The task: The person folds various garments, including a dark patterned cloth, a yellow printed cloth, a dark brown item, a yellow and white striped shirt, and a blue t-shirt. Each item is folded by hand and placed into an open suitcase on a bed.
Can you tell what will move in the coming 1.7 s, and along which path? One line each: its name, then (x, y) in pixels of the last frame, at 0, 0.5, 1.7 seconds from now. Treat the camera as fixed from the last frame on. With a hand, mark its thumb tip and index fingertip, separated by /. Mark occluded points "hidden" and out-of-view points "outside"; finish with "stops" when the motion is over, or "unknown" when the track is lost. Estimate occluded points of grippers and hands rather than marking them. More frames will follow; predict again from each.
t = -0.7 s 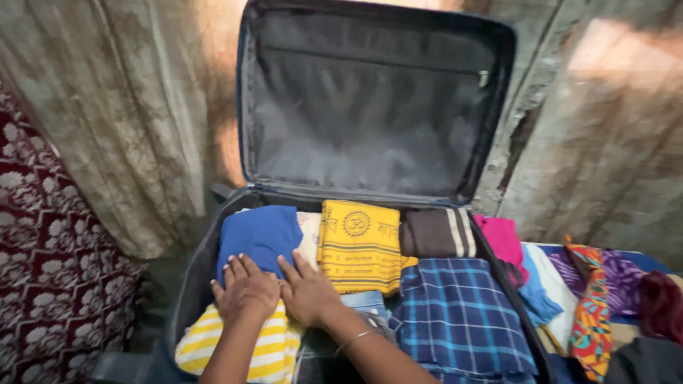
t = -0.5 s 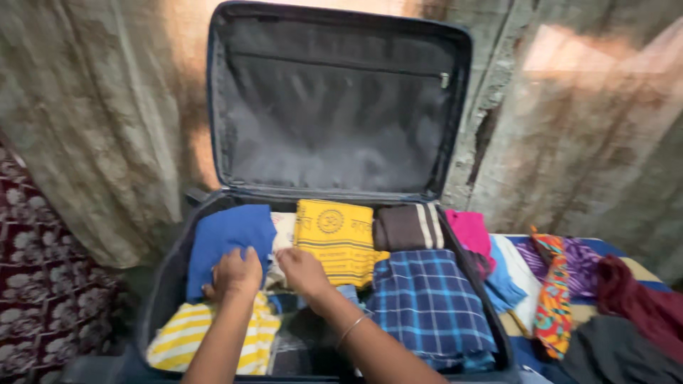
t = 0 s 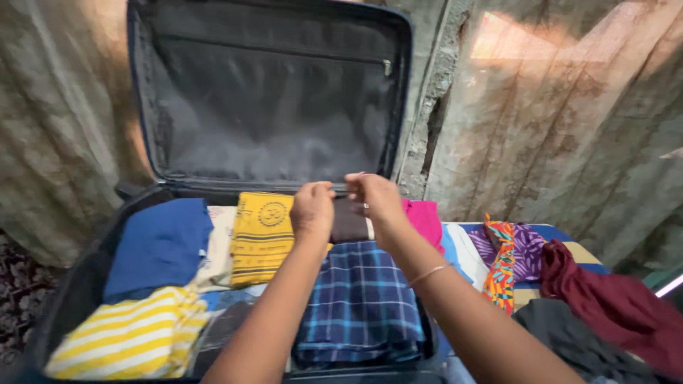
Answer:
magenta garment with dark panel: (424, 224) (424, 224) (531, 228)
left hand: (322, 188)/(329, 190) (406, 220)/(401, 220) (456, 200)/(448, 206)
right hand: (359, 181)/(349, 184) (427, 224)/(421, 227) (523, 104)/(521, 118)

